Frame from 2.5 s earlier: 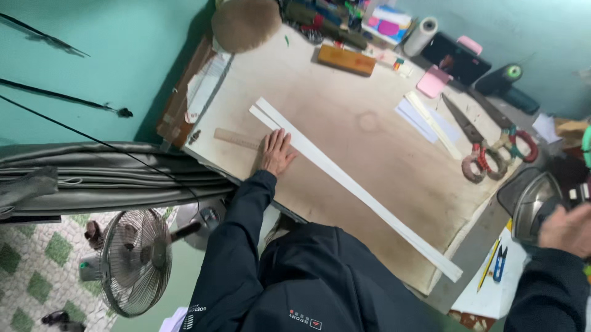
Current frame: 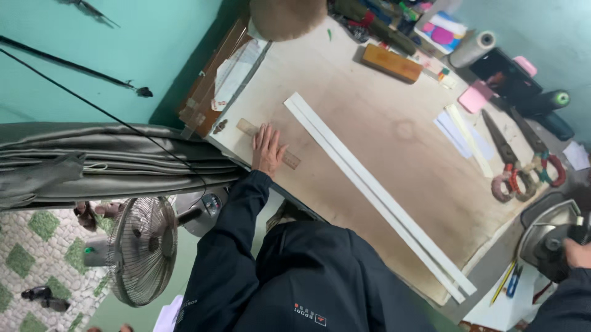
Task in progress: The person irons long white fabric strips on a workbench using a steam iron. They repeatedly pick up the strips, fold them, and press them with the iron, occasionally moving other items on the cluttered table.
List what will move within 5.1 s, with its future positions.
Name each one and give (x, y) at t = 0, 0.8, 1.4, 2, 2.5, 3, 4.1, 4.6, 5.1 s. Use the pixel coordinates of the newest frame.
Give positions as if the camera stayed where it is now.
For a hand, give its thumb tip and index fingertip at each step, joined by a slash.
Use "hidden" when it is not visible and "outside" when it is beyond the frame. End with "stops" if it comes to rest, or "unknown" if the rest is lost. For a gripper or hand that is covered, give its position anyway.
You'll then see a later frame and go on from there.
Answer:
steam iron: (549, 242) (296, 107) (291, 110) (363, 180) (398, 213) (303, 114) (407, 226) (430, 249) (444, 274)
left hand: (294, 146)/(283, 125) (280, 149)/(274, 133) (280, 149)/(273, 134) (285, 147)/(282, 133) (285, 146)/(280, 132) (280, 147)/(276, 132) (288, 147)/(282, 134) (294, 95)/(279, 84) (315, 128)/(327, 107)
right hand: (546, 220)/(567, 208) (290, 103)/(303, 94) (285, 106)/(299, 94) (365, 190)/(374, 183) (400, 226)/(411, 219) (299, 116)/(311, 108) (403, 242)/(412, 232) (439, 265)/(446, 253) (451, 282)/(455, 283)

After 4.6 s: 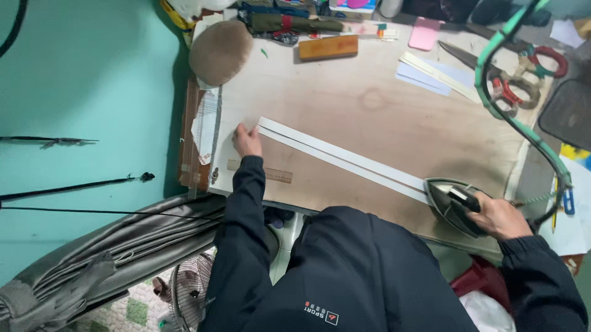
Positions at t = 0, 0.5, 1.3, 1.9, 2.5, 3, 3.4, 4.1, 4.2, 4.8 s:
steam iron: (454, 205) (477, 227) (501, 241) (399, 199) (415, 206) (459, 194) (384, 155) (475, 177) (511, 171) outside
long white fabric strip: (360, 161) (378, 169) (351, 154) (323, 142) stops
long white fabric strip: (356, 171) (372, 178) (350, 171) (314, 160) stops
left hand: (258, 124)/(242, 121) (289, 143)/(289, 121) (248, 143)/(253, 128) (336, 167)/(333, 155) (318, 158)/(316, 149) (293, 166)/(279, 156) (292, 168)/(276, 160) (293, 169)/(280, 160) (294, 172)/(281, 164) (317, 171)/(319, 159)
right hand: (469, 218)/(473, 203) (483, 231)/(492, 230) (509, 259)/(524, 258) (397, 213)/(403, 200) (410, 223)/(415, 210) (459, 201)/(472, 196) (380, 164)/(386, 154) (471, 176)/(478, 167) (512, 163)/(519, 155) (577, 136)/outside

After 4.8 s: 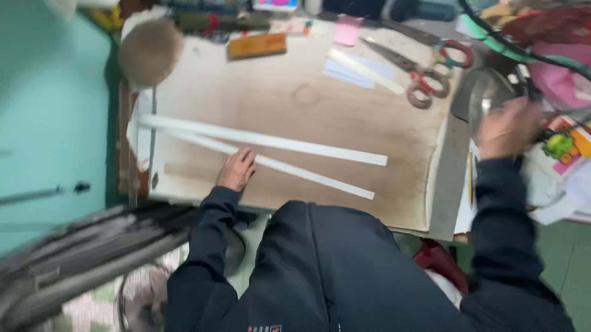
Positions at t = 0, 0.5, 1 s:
steam iron: (494, 101) (506, 111) (506, 111)
long white fabric strip: (261, 160) (265, 167) (267, 143)
left hand: (258, 168)/(259, 157) (263, 164)/(261, 158) (261, 144)/(259, 133)
right hand: (480, 119)/(501, 112) (363, 196)/(366, 192) (371, 161)/(380, 159)

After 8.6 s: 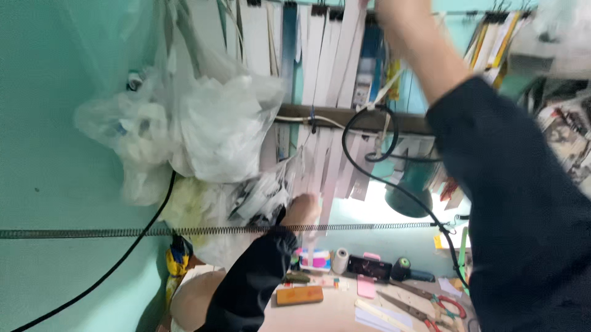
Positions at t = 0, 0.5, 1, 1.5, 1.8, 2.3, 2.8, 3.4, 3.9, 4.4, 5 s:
long white fabric strip: (345, 78) (324, 112) (320, 131) (322, 188) (326, 137) hidden hidden hidden hidden hidden hidden
long white fabric strip: (345, 80) (324, 115) (320, 133) (322, 190) (326, 139) hidden hidden hidden hidden hidden hidden
short translucent ruler: hidden hidden hidden hidden hidden hidden outside outside outside (239, 325) (233, 329)
short cream strip: (388, 318) (388, 318) (388, 318) (388, 318) (388, 318) (388, 318) (388, 318) (385, 329) outside outside outside
short cream strip: (387, 321) (387, 321) (387, 321) (387, 321) (387, 321) (387, 321) (387, 321) (384, 331) outside outside outside
stack of pale blue fabric pieces: (377, 319) (377, 319) (377, 319) (377, 319) (377, 319) (377, 319) (377, 319) (377, 319) (377, 319) (388, 322) outside
left hand: (338, 198)/(325, 190) (319, 159)/(325, 153) (352, 12)/outside (346, 88)/(336, 85) (356, 3)/(343, 10) (291, 208)/(291, 196) outside outside outside (262, 319)/(264, 308) outside
right hand: outside (332, 53)/(336, 53) (333, 55)/(331, 48) (323, 117)/(321, 121) (331, 41)/(327, 45) (449, 212)/(446, 202) (417, 315)/(413, 317) outside outside (366, 317)/(366, 311) outside

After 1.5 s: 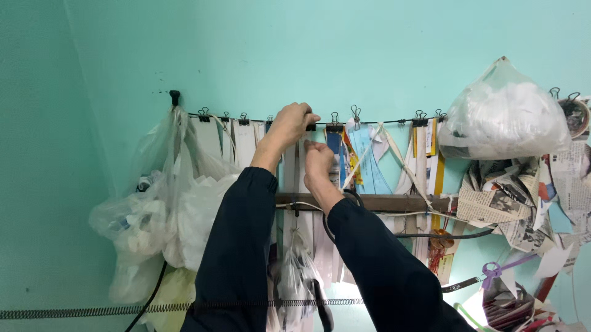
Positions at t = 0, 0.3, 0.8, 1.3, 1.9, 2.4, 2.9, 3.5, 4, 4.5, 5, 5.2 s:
long white fabric strip: (309, 212) (307, 164) hidden hidden hidden hidden hidden hidden hidden hidden hidden hidden
long white fabric strip: (309, 214) (307, 166) hidden hidden hidden hidden hidden hidden hidden hidden hidden hidden
left hand: (323, 119)/(315, 116) (321, 49)/(312, 53) (281, 234)/(279, 222) outside outside outside outside outside outside outside outside outside
right hand: (306, 145)/(305, 148) (305, 79)/(302, 83) (437, 227)/(434, 218) outside outside outside outside outside outside outside outside outside

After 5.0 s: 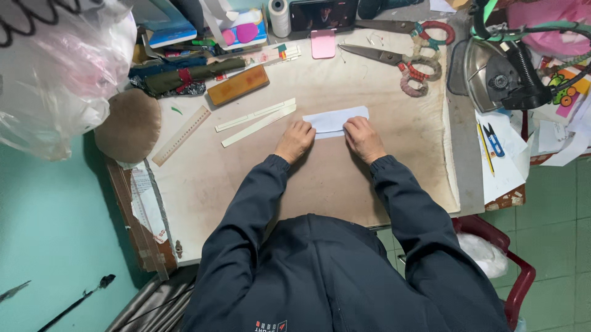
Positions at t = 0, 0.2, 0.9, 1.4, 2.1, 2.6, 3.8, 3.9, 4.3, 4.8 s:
short cream strip: (255, 114) (255, 114) (255, 114) (255, 114) (255, 114) (255, 114) (255, 114) (255, 114) (265, 113) (291, 141)
pale blue fabric rectangle: (330, 132) (329, 130) (330, 135) (340, 180) (346, 184) (346, 184) (339, 177) stops
left hand: (320, 132)/(316, 133) (319, 128)/(316, 129) (319, 128)/(317, 130) (327, 189)/(326, 192) (331, 178)/(324, 165) (301, 160)/(302, 151) (327, 167)/(323, 162) (305, 149)/(304, 144) (265, 123)/(258, 114) (282, 136)/(283, 130)
right hand: (341, 133)/(341, 128) (340, 130)/(342, 129) (345, 129)/(347, 132) (364, 180)/(365, 181) (373, 175)/(375, 169) (373, 177)/(377, 169) (353, 172)/(356, 167) (356, 170)/(361, 163) (362, 173)/(370, 162) (361, 172)/(369, 171)

